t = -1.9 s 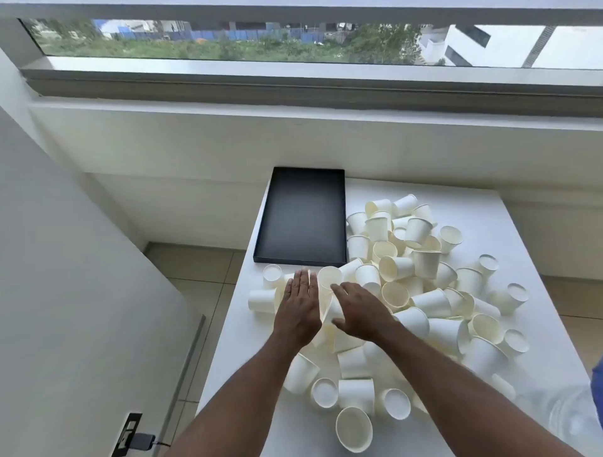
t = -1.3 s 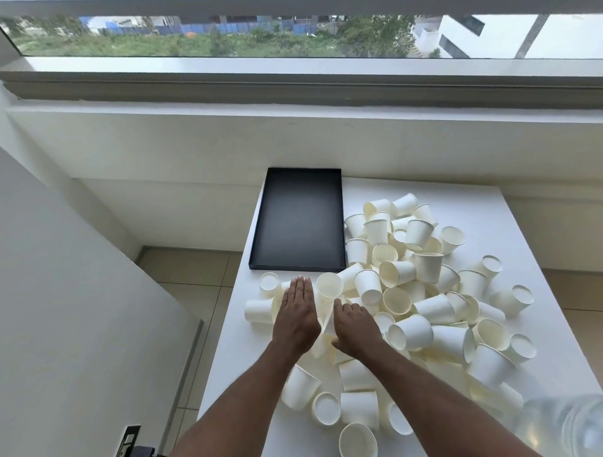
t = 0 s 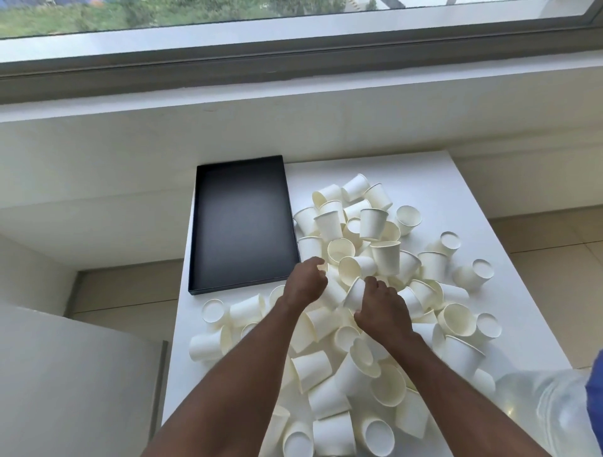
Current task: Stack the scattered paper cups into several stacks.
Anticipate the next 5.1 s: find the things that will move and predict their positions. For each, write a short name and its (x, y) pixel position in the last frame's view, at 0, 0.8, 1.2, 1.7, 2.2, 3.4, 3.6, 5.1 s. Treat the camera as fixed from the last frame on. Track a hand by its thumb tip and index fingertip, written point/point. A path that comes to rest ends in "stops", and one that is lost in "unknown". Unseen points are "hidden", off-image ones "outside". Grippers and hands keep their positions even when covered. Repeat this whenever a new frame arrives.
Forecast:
stack of white paper cups: (356, 295) (385, 278) (406, 275) (375, 270) (349, 261) (320, 261) (319, 264) (305, 257)
white paper cup: (386, 257) (386, 257) (386, 257) (386, 257) (386, 257) (354, 241) (344, 245) hidden
left hand: (317, 272)/(321, 262) (357, 261)/(347, 280) (357, 266)/(355, 277) (352, 258)/(349, 273) (360, 266)/(358, 264) (334, 266)/(323, 256) (331, 268)/(323, 258) (296, 253)/(301, 248)
right hand: (363, 307)/(369, 289) (385, 297)/(399, 275) (413, 297)/(423, 272) (381, 288)/(385, 258) (345, 278)/(357, 261) (376, 238)/(379, 247) (364, 245)/(367, 255) (364, 278)/(374, 267)

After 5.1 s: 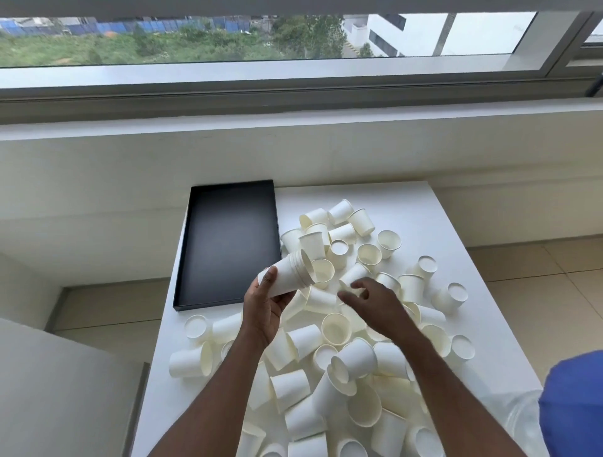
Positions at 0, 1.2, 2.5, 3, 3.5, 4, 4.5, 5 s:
stack of white paper cups: (285, 274) (283, 299) (258, 307) (315, 312) (476, 322) (479, 327) (392, 328) (330, 328)
white paper cup: (356, 359) (342, 283) hidden hidden hidden hidden hidden hidden
white paper cup: (332, 390) (332, 390) (333, 291) hidden hidden hidden hidden hidden
white paper cup: hidden hidden hidden (398, 359) (398, 359) (402, 341) (373, 313) hidden
left hand: (276, 269)/(282, 266) (270, 294)/(276, 290) (240, 304)/(250, 300) (286, 309)/(308, 306) (403, 377)/(408, 350) (404, 357)/(394, 356) (362, 315)/(354, 334) (278, 326)/(276, 318)
right hand: (339, 294)/(350, 285) (365, 284)/(360, 275) (348, 309)/(346, 309) (303, 360)/(345, 305) (443, 337)/(485, 323) (454, 343)/(496, 327) (391, 360)/(403, 327) (331, 357)/(345, 318)

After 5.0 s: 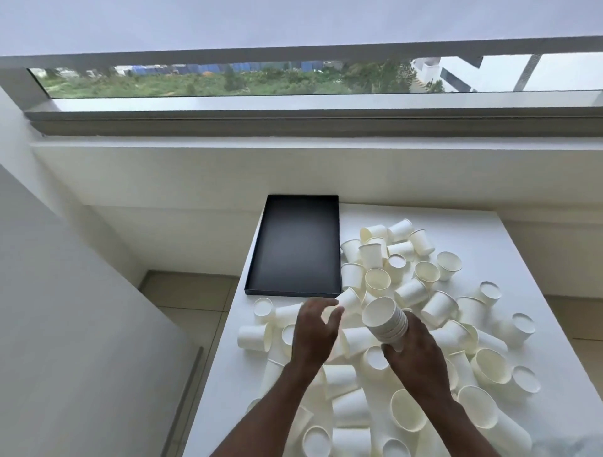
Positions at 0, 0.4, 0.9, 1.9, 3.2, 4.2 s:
stack of white paper cups: (386, 322) (382, 323) (378, 315) (354, 299) (335, 294) (318, 317)
white paper cup: (288, 336) hidden hidden (332, 272) hidden hidden
white paper cup: (254, 337) (254, 337) (254, 337) (254, 337) (265, 337) (293, 296)
left hand: (341, 309)/(339, 303) (312, 329)/(291, 325) (305, 317)/(298, 314) (346, 280)/(316, 269) (263, 351)/(255, 331) (302, 304)/(291, 287)
right hand: (384, 348)/(401, 316) (379, 346)/(396, 317) (376, 340)/(393, 311) (346, 315)/(361, 299) (333, 315)/(347, 296) (326, 339)/(332, 320)

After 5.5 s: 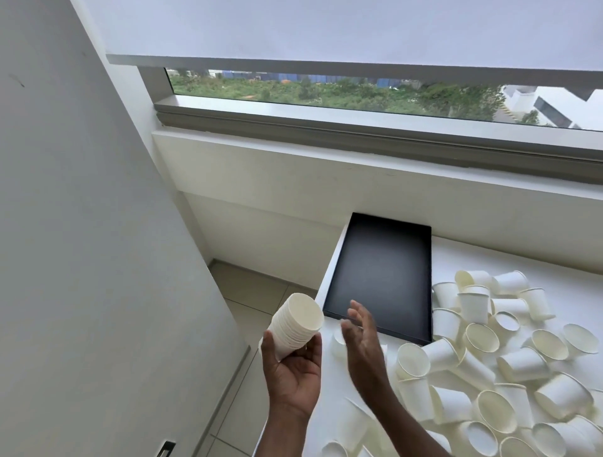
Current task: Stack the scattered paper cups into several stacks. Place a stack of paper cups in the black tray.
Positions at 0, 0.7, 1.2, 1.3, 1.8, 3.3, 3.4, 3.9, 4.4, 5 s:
stack of white paper cups: (293, 326) (286, 318) (312, 323) (314, 324) (315, 313) (301, 311) (310, 308) (328, 288) (343, 289) (345, 295)
white paper cup: (338, 341) (344, 290) (345, 295) (343, 296) hidden hidden hidden hidden hidden hidden
white paper cup: (367, 355) (367, 355) hidden hidden hidden (341, 305) (337, 308) hidden hidden hidden
left hand: (280, 328)/(294, 322) (272, 311)/(288, 315) (305, 315)/(320, 316) (306, 317)/(322, 319) (296, 316)/(318, 315) (297, 304)/(302, 305) (303, 302)/(303, 302) (344, 294)/(322, 283) (353, 303)/(337, 286) (384, 352)/(371, 339)
right hand: (339, 323)/(349, 305) (350, 290)/(359, 287) (343, 306)/(366, 276) (342, 308)/(363, 273) (330, 317)/(329, 306) (354, 316)/(353, 326) (342, 320)/(342, 326) (334, 301)/(347, 287) (353, 307)/(354, 304) (392, 378)/(426, 373)

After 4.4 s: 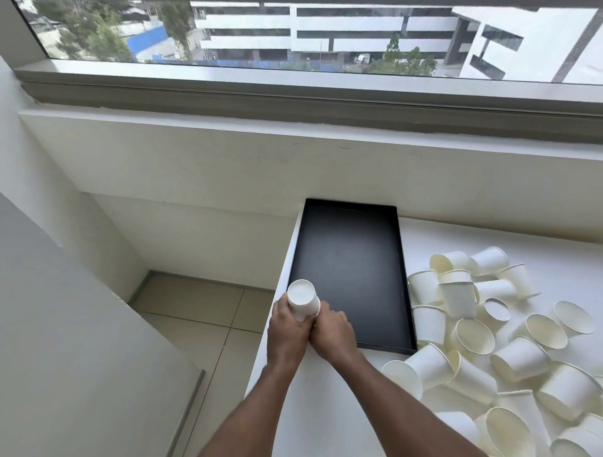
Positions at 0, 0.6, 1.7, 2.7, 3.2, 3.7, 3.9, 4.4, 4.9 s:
stack of white paper cups: (401, 380) (401, 380) (461, 394) (457, 424) outside outside (395, 453) (431, 431) (414, 432)
white paper cup: hidden hidden outside outside outside outside (395, 456) hidden hidden
white paper cup: hidden outside outside outside outside outside outside outside (388, 420)
left hand: (318, 316)/(295, 295) (367, 384)/(347, 364) outside outside outside/(352, 448) (333, 447)/(363, 428) (369, 447)/(389, 448) outside/(301, 418) (400, 414)/(346, 375)
right hand: (318, 322)/(320, 317) (380, 416)/(421, 400) (455, 433)/(475, 383) outside/(474, 419) outside/(407, 450) outside/(397, 450) outside/(403, 440) outside/(443, 424) outside/(428, 422)

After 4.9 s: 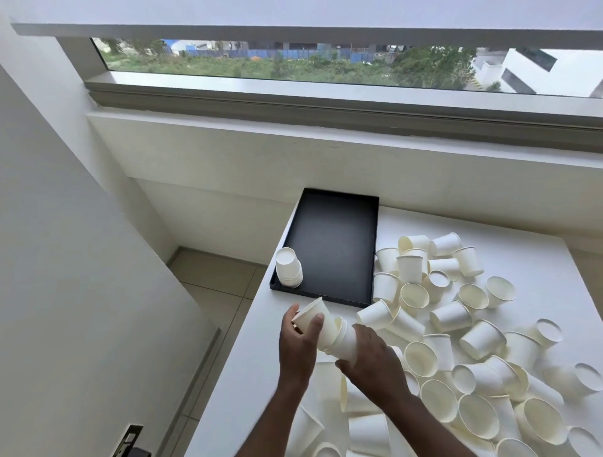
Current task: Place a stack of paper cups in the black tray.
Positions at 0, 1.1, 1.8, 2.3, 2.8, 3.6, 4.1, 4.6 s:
stack of white paper cups: (341, 340) (356, 341) (359, 346) (353, 358) (349, 342) (283, 320) (285, 303) (293, 300)
white paper cup: (326, 380) (333, 323) hidden hidden hidden hidden hidden hidden
white paper cup: (303, 431) (303, 431) (305, 425) (307, 335) hidden hidden hidden hidden
white paper cup: (375, 316) (375, 316) (375, 316) (375, 316) (375, 316) (375, 316) (361, 317) (310, 298)
left hand: (321, 316)/(300, 302) (317, 315)/(320, 321) (318, 438)/(287, 388) (318, 336)/(307, 325) (325, 333)/(331, 328) (264, 316)/(277, 315) (271, 293)/(280, 297) (282, 294)/(294, 298)
right hand: (337, 360)/(350, 335) (351, 359)/(366, 337) (354, 369)/(372, 348) (350, 380)/(364, 353) (335, 354)/(355, 344) (359, 311)/(362, 311) (379, 311)/(375, 316) (319, 310)/(311, 313)

